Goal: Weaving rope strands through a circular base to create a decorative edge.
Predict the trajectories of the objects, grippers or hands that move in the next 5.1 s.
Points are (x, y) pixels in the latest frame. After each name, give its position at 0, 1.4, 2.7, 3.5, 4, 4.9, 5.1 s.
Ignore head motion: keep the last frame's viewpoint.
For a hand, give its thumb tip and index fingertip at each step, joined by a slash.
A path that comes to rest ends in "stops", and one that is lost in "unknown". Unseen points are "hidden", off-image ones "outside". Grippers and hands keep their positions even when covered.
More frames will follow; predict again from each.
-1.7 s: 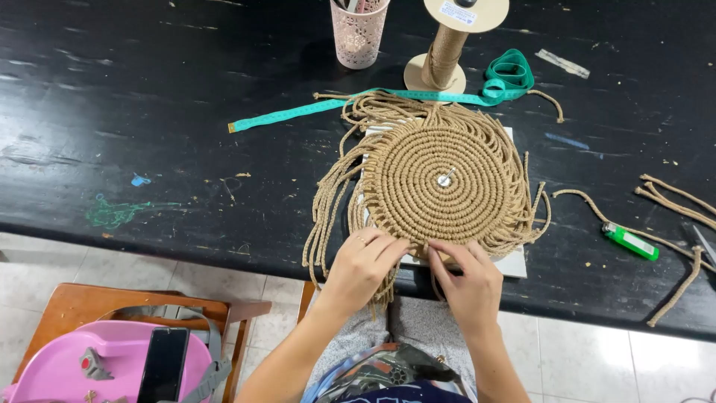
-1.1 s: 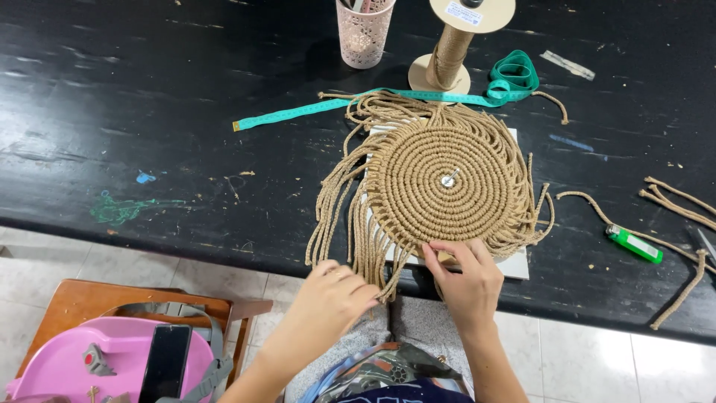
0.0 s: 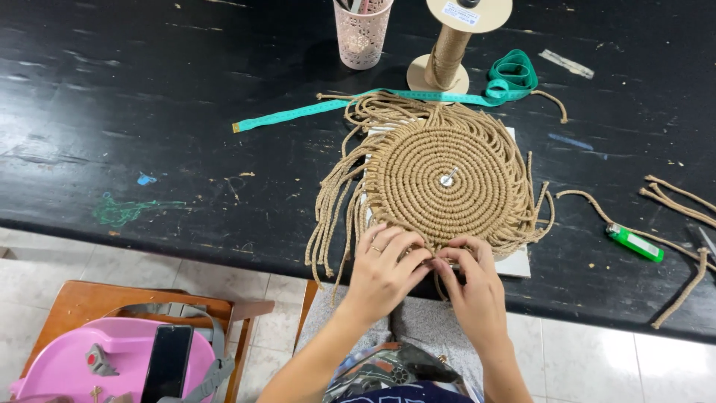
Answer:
left hand: (432, 255)/(425, 255) (399, 243)/(406, 250) (415, 259)/(405, 246) (423, 244)/(421, 239) (453, 324)/(451, 309) (439, 263)/(429, 260) (435, 233)/(433, 221)
right hand: (439, 263)/(440, 257) (432, 253)/(438, 247) (440, 244)/(441, 232) (440, 246)/(446, 248) (459, 268)/(456, 256) (448, 262)/(436, 251) (445, 250)/(443, 243)

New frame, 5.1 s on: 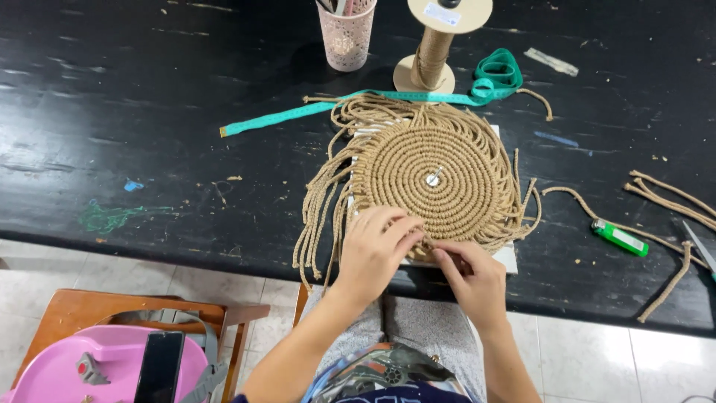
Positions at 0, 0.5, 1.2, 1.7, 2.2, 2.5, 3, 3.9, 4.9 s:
left hand: (422, 233)/(420, 221) (430, 247)/(426, 236) (422, 252)/(417, 249) (420, 256)/(416, 251) (404, 244)/(410, 248) (401, 246)/(409, 249) (409, 263)/(416, 259) (424, 252)/(425, 244) (418, 253)/(415, 247)
right hand: (433, 250)/(431, 243) (436, 244)/(438, 239) (433, 260)/(432, 253) (434, 258)/(430, 237) (439, 259)/(436, 247) (427, 254)/(430, 245) (423, 252)/(428, 247) (433, 256)/(448, 244) (429, 257)/(431, 247)

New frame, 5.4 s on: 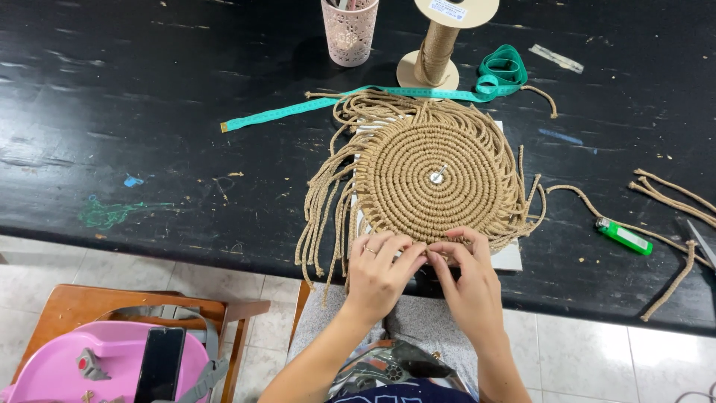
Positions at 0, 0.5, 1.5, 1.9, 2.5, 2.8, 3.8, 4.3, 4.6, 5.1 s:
left hand: (427, 249)/(421, 246) (425, 248)/(417, 252) (411, 250)/(411, 249) (413, 257)/(410, 257) (412, 259)/(404, 244) (410, 237)/(399, 222) (426, 298)/(409, 233) (423, 300)/(419, 269) (432, 329)/(439, 306) (447, 297)/(448, 258)
right hand: (433, 255)/(431, 250) (431, 257)/(428, 247) (423, 249)/(425, 245) (429, 243)/(433, 239) (435, 251)/(429, 235) (446, 245)/(437, 236) (446, 253)/(436, 236) (462, 259)/(466, 254) (454, 257)/(457, 248) (452, 258)/(463, 254)

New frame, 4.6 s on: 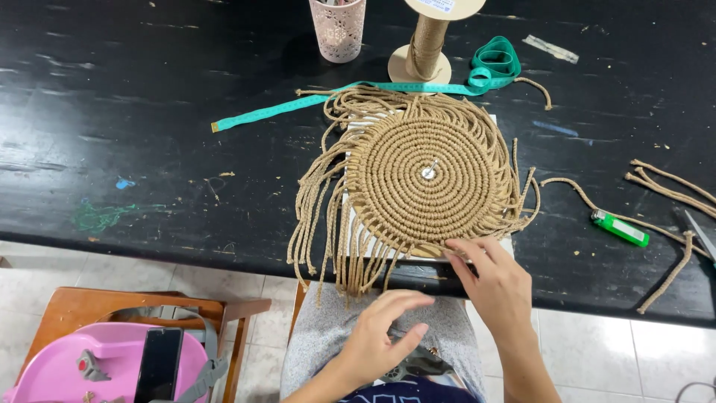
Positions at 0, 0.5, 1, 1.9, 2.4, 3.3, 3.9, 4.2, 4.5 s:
left hand: (425, 325)/(432, 303) (440, 293)/(442, 254) (449, 282)/(459, 294) (433, 275)/(417, 271) (430, 292)/(418, 290) (430, 316)/(406, 298) (461, 231)/(482, 203) (461, 242)/(482, 204) (459, 258)/(481, 203)
right hand: (448, 252)/(450, 243) (447, 254)/(458, 250) (457, 314)/(451, 280) (490, 279)/(498, 286) (473, 316)/(476, 313) (461, 257)/(470, 239) (482, 283)/(492, 288) (500, 317)/(498, 299) (466, 245)/(481, 233)

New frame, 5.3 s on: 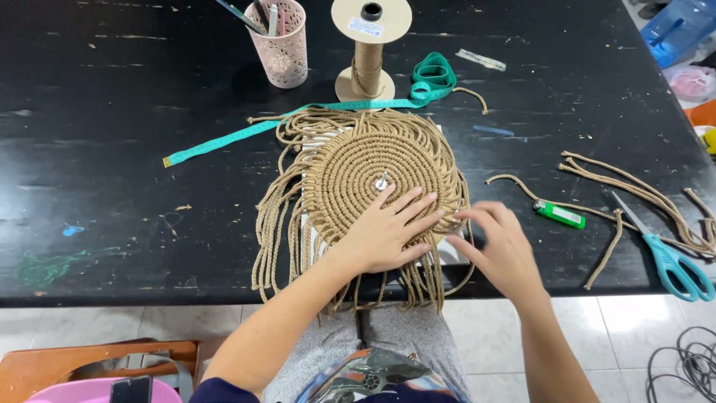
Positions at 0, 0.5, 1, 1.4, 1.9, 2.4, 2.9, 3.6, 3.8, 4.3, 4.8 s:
left hand: (432, 248)/(444, 211) (439, 222)/(455, 193) (354, 243)/(340, 168) (381, 255)/(367, 179) (390, 255)/(369, 181) (393, 244)/(372, 179) (378, 227)/(361, 172) (360, 237)/(349, 164) (367, 240)/(351, 171) (366, 246)/(355, 172) (364, 248)/(356, 171)
right hand: (451, 239)/(458, 218) (496, 275)/(499, 297) (413, 219)/(409, 180) (399, 221)/(396, 182) (400, 222)/(396, 183) (392, 236)/(397, 182) (405, 217)/(397, 182) (415, 191)/(418, 156) (397, 223)/(387, 188) (386, 269)/(364, 249) (394, 261)/(369, 242)

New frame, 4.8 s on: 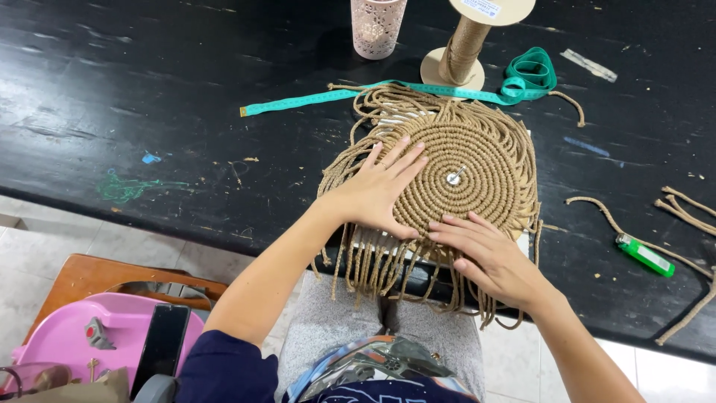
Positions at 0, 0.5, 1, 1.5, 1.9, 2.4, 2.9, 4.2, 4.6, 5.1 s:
left hand: (421, 240)/(429, 159) (425, 248)/(429, 160) (428, 246)/(428, 162) (426, 255)/(424, 243) (427, 250)/(423, 249) (430, 255)/(424, 246) (429, 244)/(427, 242) (426, 244)/(417, 169) (423, 319)/(428, 303) (456, 353)/(462, 331)
right hand: (453, 261)/(429, 235) (458, 260)/(430, 242) (461, 250)/(441, 227) (434, 258)/(441, 248) (432, 248)/(434, 243) (437, 250)/(439, 244) (438, 250)/(448, 252) (455, 237)/(460, 200) (444, 317)/(449, 314) (422, 311)/(440, 308)

